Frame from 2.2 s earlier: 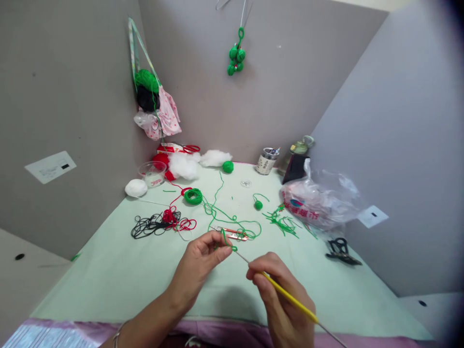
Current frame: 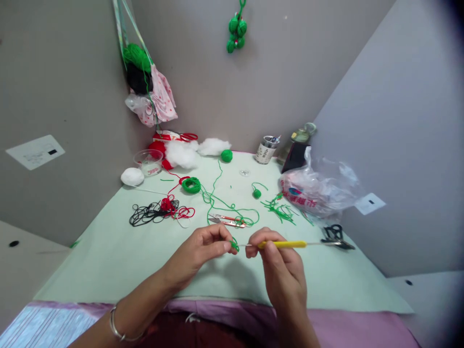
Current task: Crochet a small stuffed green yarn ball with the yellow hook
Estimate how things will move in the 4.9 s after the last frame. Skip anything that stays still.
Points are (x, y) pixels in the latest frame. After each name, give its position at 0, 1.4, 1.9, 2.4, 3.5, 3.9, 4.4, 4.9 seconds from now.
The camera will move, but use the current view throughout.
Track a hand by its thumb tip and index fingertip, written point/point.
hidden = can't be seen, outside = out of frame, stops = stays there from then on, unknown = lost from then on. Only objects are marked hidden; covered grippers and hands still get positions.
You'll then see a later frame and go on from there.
yellow crochet hook: (284, 245) (275, 234) (290, 235) (289, 251) (292, 257) (271, 284) (291, 254) (285, 264)
small green crochet piece: (234, 246) (252, 238) (264, 236) (252, 250) (250, 242) (250, 240) (251, 244) (253, 245)
right hand: (267, 240)/(252, 246) (263, 227)/(258, 228) (276, 228)/(271, 228) (270, 245)/(262, 248) (267, 245)/(261, 244) (256, 250)/(248, 241) (262, 239)/(254, 237) (256, 246)/(250, 240)

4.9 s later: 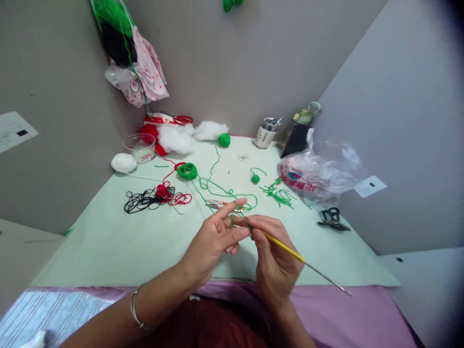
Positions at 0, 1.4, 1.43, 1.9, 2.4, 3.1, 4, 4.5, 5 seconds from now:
yellow crochet hook: (284, 247) (289, 228) (289, 227) (268, 272) (272, 261) (301, 236) (264, 268) (299, 233) (305, 252)
hollow green yarn skein: (187, 171) (187, 171) (187, 171) (187, 171) (187, 171) (187, 171) (183, 179) (184, 184) (184, 184)
left hand: (257, 228)/(249, 200) (248, 228)/(249, 203) (247, 227)/(249, 204) (249, 226)/(248, 208) (252, 226)/(249, 208) (247, 223)/(249, 209) (251, 224)/(252, 211) (252, 225)/(254, 211) (247, 223)/(250, 210)
right hand: (254, 231)/(247, 224) (267, 223)/(258, 225) (269, 224)/(258, 226) (252, 238)/(243, 229) (250, 233)/(241, 226) (275, 229)/(262, 228) (252, 235)/(242, 227) (273, 228)/(261, 227) (269, 234)/(258, 229)

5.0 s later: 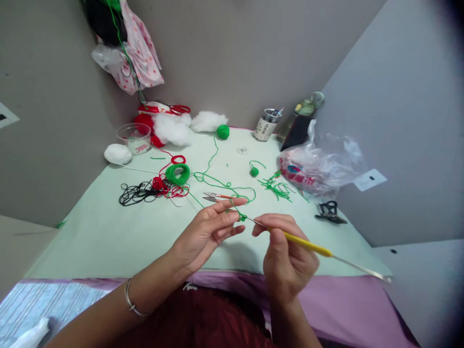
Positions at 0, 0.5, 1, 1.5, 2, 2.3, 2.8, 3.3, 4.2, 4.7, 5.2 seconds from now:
yellow crochet hook: (304, 244) (288, 245) (299, 228) (302, 233) (269, 256) (287, 233) (256, 265) (281, 243) (266, 272) (299, 230) (295, 228)
left hand: (245, 215)/(248, 202) (246, 215)/(249, 207) (244, 214)/(246, 203) (243, 214)/(247, 202) (245, 214)/(248, 204) (251, 219)/(251, 202) (245, 217)/(243, 195) (248, 218)/(248, 202) (239, 211)/(239, 195) (240, 213)/(243, 200) (241, 214)/(244, 200)
right hand: (267, 226)/(255, 221) (260, 225)/(252, 219) (273, 222)/(260, 221) (272, 223)/(258, 220) (250, 228)/(240, 219) (259, 219)/(249, 218) (243, 232)/(234, 223) (248, 226)/(239, 218) (242, 234)/(232, 225) (270, 221)/(259, 221) (271, 222)/(257, 220)

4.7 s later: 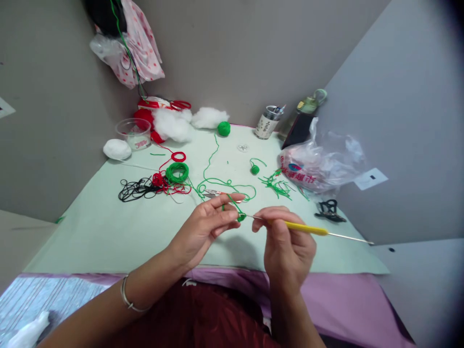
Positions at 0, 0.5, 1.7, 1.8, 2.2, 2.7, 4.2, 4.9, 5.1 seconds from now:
yellow crochet hook: (303, 228) (299, 226) (294, 229) (288, 230) (288, 223) (283, 220) (275, 237) (277, 228) (279, 223)
left hand: (243, 211)/(246, 197) (244, 211)/(247, 197) (247, 212)/(249, 207) (249, 216)/(251, 209) (246, 212)/(248, 202) (247, 216)/(249, 202) (246, 218)/(244, 196) (244, 211)/(237, 188) (245, 213)/(239, 190)
right hand: (273, 218)/(262, 219) (274, 220)/(260, 218) (266, 217)/(256, 215) (259, 217)/(251, 214) (262, 215)/(254, 213) (260, 213)/(253, 211) (248, 214)/(252, 216) (252, 216)/(245, 212) (254, 214)/(248, 209)

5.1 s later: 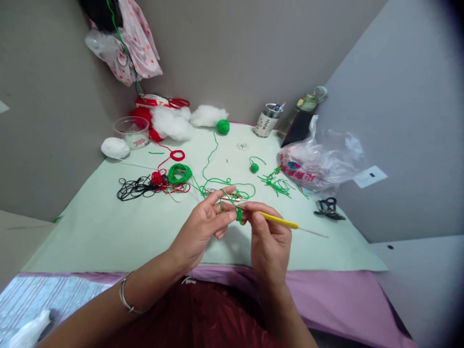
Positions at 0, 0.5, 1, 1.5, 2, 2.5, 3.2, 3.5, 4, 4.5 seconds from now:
yellow crochet hook: (278, 220) (277, 226) (299, 222) (295, 222) (294, 221) (296, 222) (286, 220) (285, 221) (283, 217) (287, 217)
small green crochet piece: (239, 215) (241, 216) (236, 215) (237, 218) (238, 220) (239, 222) (240, 225) (239, 222) (241, 222) (238, 225)
left hand: (244, 211)/(238, 188) (245, 214)/(240, 190) (244, 215)/(239, 192) (245, 215)/(241, 193) (245, 219)/(244, 195) (245, 219)/(245, 199) (248, 225)/(228, 182) (247, 223)/(230, 183) (244, 221)/(230, 182) (241, 221)/(225, 180)
right hand: (253, 212)/(246, 207) (250, 214)/(243, 209) (274, 212)/(263, 211) (269, 216)/(256, 217) (268, 216)/(255, 219) (270, 217)/(258, 221) (262, 216)/(253, 220) (261, 216)/(252, 218) (264, 214)/(253, 216) (267, 215)/(255, 222)

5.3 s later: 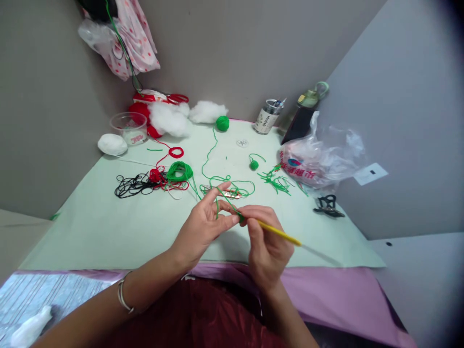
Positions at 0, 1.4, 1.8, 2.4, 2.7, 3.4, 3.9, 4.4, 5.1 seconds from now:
yellow crochet hook: (279, 233) (286, 231) (289, 228) (279, 248) (285, 225) (282, 231) (284, 231) (275, 246) (276, 226)
left hand: (246, 217)/(234, 184) (246, 217)/(248, 206) (242, 211)/(242, 202) (247, 213)/(247, 202) (248, 215)/(241, 187) (251, 219)/(248, 196) (246, 215)/(245, 199) stops
right hand: (245, 220)/(236, 213) (256, 215)/(248, 214) (259, 214)/(249, 214) (251, 222)/(243, 218) (257, 215)/(248, 213) (252, 215)/(245, 212) (256, 213)/(248, 211) (249, 220)/(242, 214) (249, 215)/(245, 212)

